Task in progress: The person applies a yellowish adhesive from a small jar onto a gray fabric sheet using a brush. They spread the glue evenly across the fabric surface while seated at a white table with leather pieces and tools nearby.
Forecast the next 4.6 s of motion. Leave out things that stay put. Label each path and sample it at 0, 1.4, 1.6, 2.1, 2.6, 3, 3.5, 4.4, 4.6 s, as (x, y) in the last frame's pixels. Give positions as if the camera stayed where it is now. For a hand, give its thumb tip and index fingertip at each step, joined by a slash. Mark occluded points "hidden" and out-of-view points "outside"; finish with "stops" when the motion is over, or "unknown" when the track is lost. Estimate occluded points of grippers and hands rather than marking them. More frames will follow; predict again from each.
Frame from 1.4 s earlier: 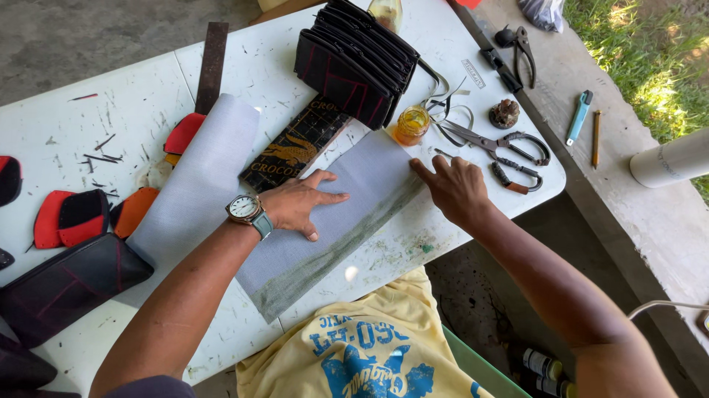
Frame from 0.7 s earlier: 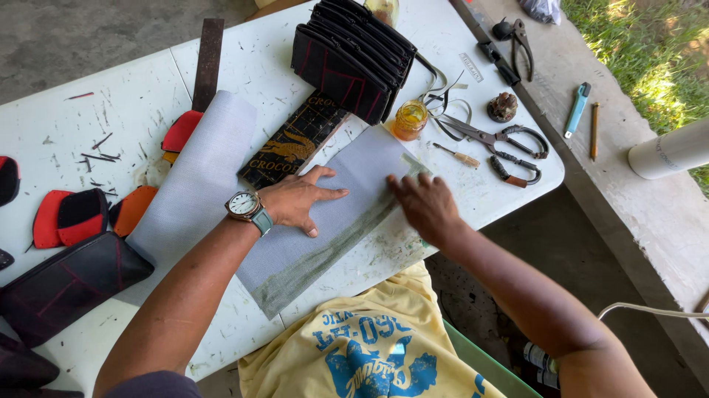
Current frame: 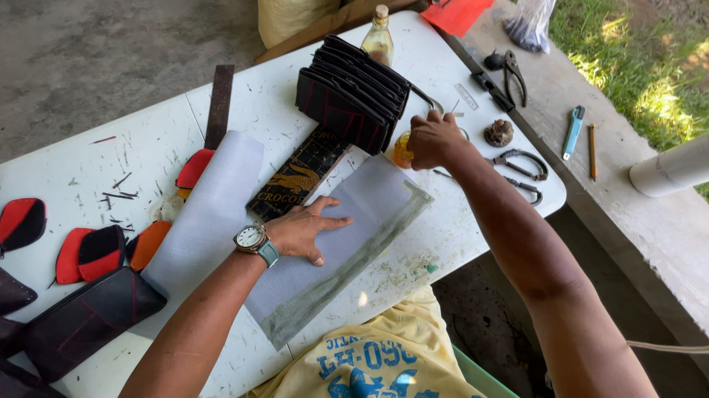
left hand: (317, 270)/(350, 221) (321, 261)/(354, 225) (320, 266)/(352, 226) (314, 267)/(344, 222) (315, 268)/(346, 222) (321, 263)/(350, 221) (321, 261)/(350, 221) (312, 253)/(344, 217) (317, 251)/(349, 217)
right hand: (418, 169)/(410, 153) (319, 362)/(257, 318) (309, 373)/(252, 321) (399, 273)/(364, 215) (420, 214)/(398, 189) (422, 162)/(412, 137) (423, 163)/(407, 143) (340, 328)/(291, 271) (323, 337)/(264, 286)

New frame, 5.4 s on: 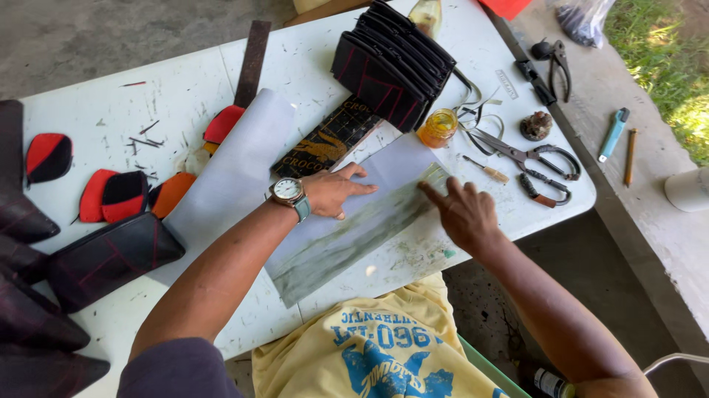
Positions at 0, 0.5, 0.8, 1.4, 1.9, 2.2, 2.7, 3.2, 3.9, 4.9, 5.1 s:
right hand: (446, 199)/(421, 183) (467, 179)/(440, 158) (461, 193)/(440, 186) (425, 214)/(396, 191) (463, 159)/(459, 140) (447, 142)/(441, 128) (406, 284)/(378, 214) (375, 291)/(353, 223) (422, 191)/(422, 160) (413, 272)/(381, 214) (378, 294)/(343, 237)

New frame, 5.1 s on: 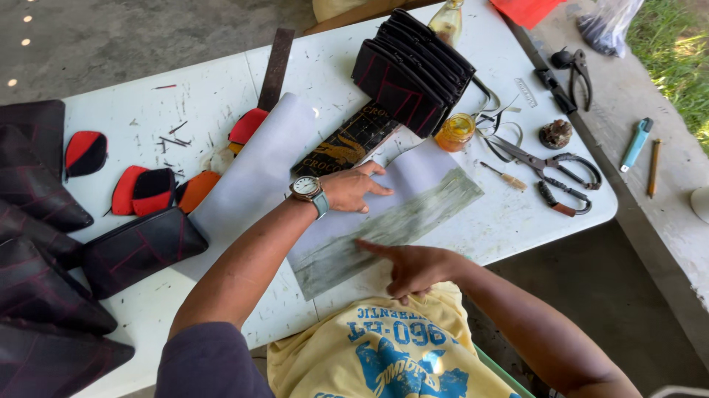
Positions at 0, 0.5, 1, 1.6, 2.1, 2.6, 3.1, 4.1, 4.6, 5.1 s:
left hand: (364, 213)/(390, 193) (362, 213)/(390, 194) (366, 214)/(397, 189) (365, 211)/(397, 195) (386, 200)/(410, 180) (404, 199)/(430, 180) (396, 193)/(433, 180) (396, 195)/(424, 179) stops
right hand: (397, 294)/(362, 238) (338, 296)/(292, 261) (448, 237)/(415, 214) (474, 229)/(455, 202) (467, 141)/(463, 129) (462, 252)/(438, 222) (467, 151)/(458, 130) (472, 233)/(453, 176) (479, 215)/(457, 172) (461, 191)/(453, 170)

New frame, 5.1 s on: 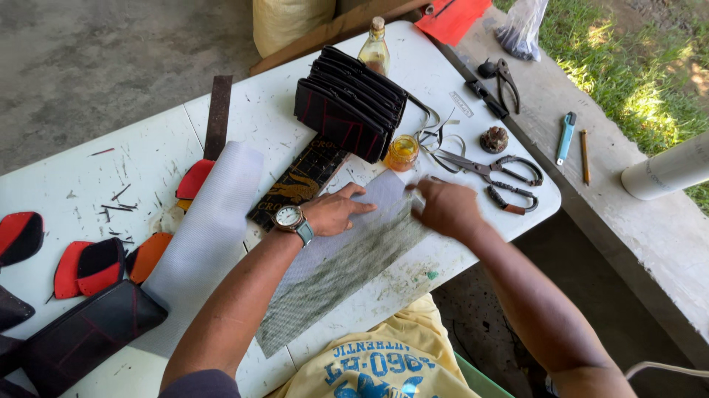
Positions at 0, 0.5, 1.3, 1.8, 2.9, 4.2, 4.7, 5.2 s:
gray rectangular fabric sheet with glue streaks: (337, 262) (337, 262) (337, 262) (337, 262) (337, 262) (355, 251) (344, 253) (344, 253)
left hand: (350, 227)/(376, 208) (355, 224)/(370, 205) (345, 226)/(364, 205) (345, 229)/(364, 208) (339, 230)/(363, 206) (337, 233)/(355, 212) (324, 250)/(350, 219) (315, 251)/(343, 222)
right hand: (414, 212)/(404, 192) (407, 171)/(406, 158) (423, 255)/(399, 196) (420, 235)/(408, 188) (377, 274)/(342, 240) (411, 168)/(404, 152) (415, 166)/(414, 142) (365, 305)/(352, 244)

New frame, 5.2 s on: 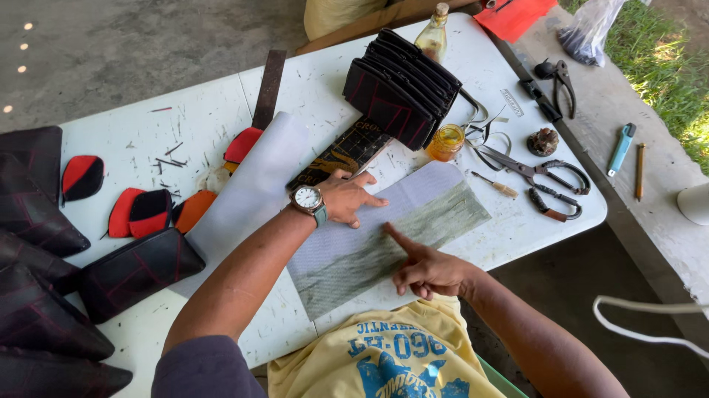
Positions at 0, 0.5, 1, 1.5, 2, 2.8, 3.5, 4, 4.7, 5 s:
left hand: (355, 230)/(385, 206) (355, 229)/(387, 205) (355, 230)/(387, 205) (352, 228)/(384, 205) (363, 218)/(377, 206) (331, 238)/(357, 209) (331, 238)/(357, 210) (331, 238)/(357, 211) (331, 237)/(358, 209) (330, 232)/(357, 208)
right hand: (401, 286)/(392, 228) (340, 322)/(313, 257) (378, 293)/(366, 232) (327, 311)/(281, 273) (461, 156)/(454, 137) (397, 287)/(370, 227) (347, 298)/(302, 268) (372, 286)/(332, 268) (353, 274)/(320, 263) (319, 267)/(289, 261)

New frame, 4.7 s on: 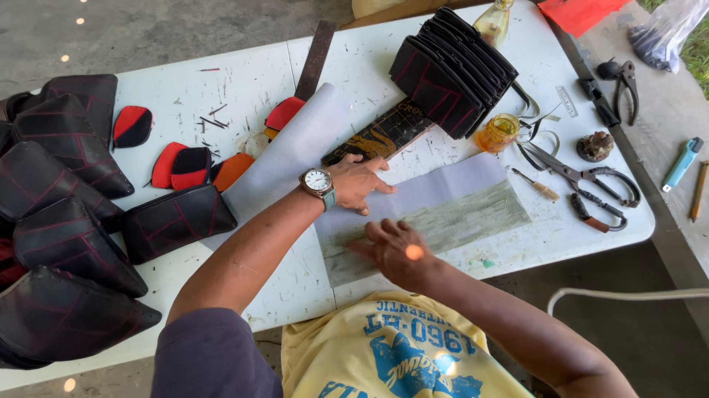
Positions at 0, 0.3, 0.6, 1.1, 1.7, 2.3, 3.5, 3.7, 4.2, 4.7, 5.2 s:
gray rectangular fabric sheet with glue streaks: (420, 218) (420, 218) (420, 218) (420, 223) (431, 229) (426, 229) (426, 229) (426, 229) (435, 224) stops
left hand: (363, 217)/(393, 193) (362, 212)/(392, 193) (362, 214)/(391, 191) (415, 196)/(423, 183) (438, 209)/(459, 195) (437, 206)/(460, 191) (429, 206)/(457, 190) (426, 208)/(455, 192) (438, 203)/(461, 190) (425, 204)/(449, 191) (419, 202)/(445, 187)
right hand: (381, 256)/(350, 241) (349, 245)/(320, 235) (355, 275)/(330, 254) (530, 149)/(526, 122) (539, 150)/(524, 127) (530, 225)/(524, 177) (493, 237)/(478, 203) (541, 215)/(514, 187) (541, 149)/(537, 120) (525, 148)/(512, 132) (531, 227)/(530, 178)

